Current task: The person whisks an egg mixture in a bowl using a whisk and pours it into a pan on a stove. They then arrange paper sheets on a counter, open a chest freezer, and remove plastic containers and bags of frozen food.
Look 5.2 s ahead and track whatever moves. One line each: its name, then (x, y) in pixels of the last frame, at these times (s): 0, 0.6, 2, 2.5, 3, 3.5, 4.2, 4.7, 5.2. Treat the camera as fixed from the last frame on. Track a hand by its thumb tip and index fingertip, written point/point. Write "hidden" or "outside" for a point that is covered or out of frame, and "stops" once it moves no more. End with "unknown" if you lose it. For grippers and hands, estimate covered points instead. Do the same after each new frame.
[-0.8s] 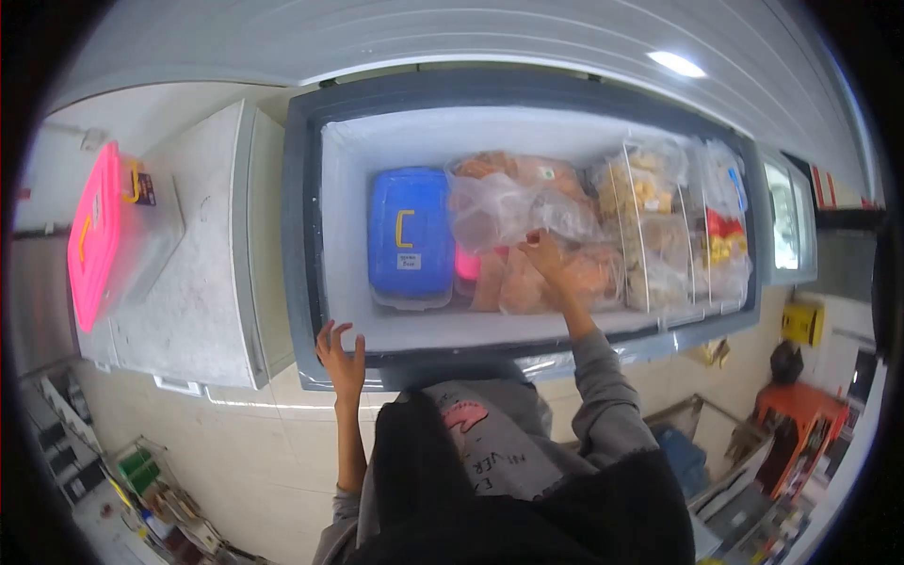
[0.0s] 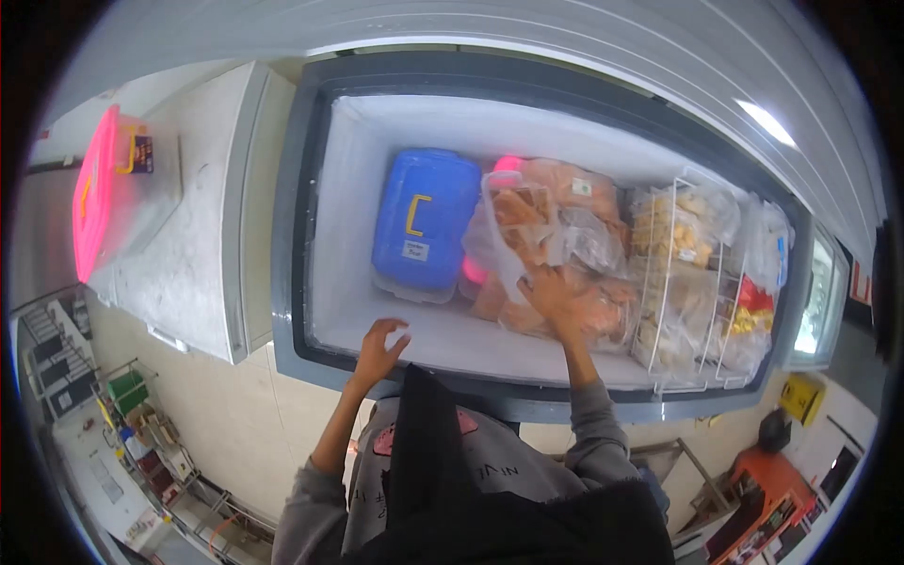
clear plastic bag of frozen meat slabs: (514, 232) (454, 319) (152, 287) (171, 270) (161, 244) (175, 218) stops
clear box with pink lid and yellow handle: (121, 191) (121, 191) (121, 191) (123, 189) (106, 217) (106, 207) stops
left hand: (408, 337)/(404, 324) (432, 206)/(418, 182) (89, 293)/(93, 290) (81, 269)/(86, 266) (92, 292)/(96, 284) (107, 296)/(111, 283) (303, 434)/(318, 424) (365, 428)/(374, 418) (442, 421)/(447, 390)
right hand: (527, 278)/(533, 274) (503, 422)/(501, 414) (105, 231)/(110, 220) (191, 336)/(162, 311) (184, 275)/(151, 259) (197, 301)/(168, 273) (436, 499)/(448, 486) (474, 510)/(470, 495) (435, 506)/(476, 476)

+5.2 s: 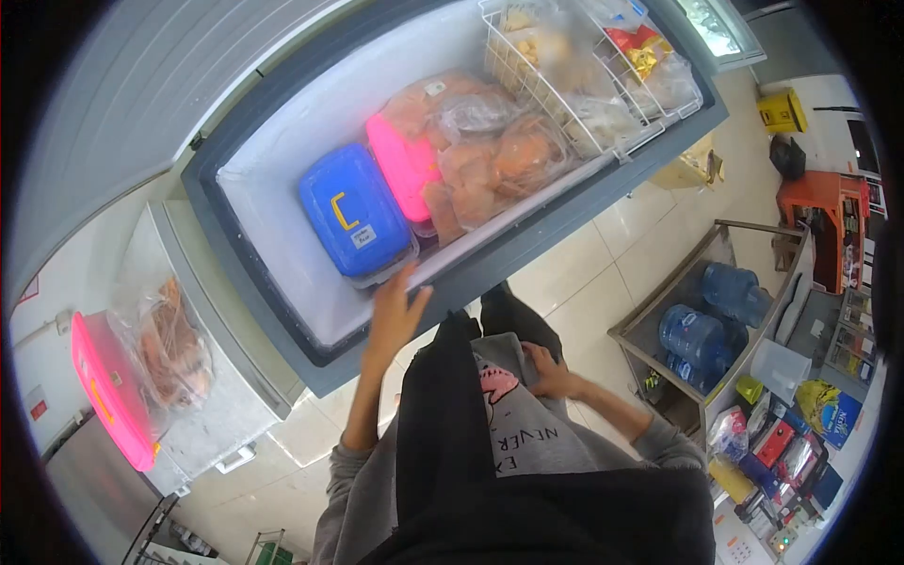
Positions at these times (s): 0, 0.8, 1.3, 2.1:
clear plastic bag of frozen meat pieces: (530, 151) (521, 160) (514, 146) (701, 41)
left hand: (430, 293)/(415, 268) (565, 283)/(549, 279) (590, 263)/(571, 261) (665, 172)/(620, 134)
right hand: (517, 397)/(532, 343) (539, 165)/(541, 157) (521, 120)/(520, 124) outside

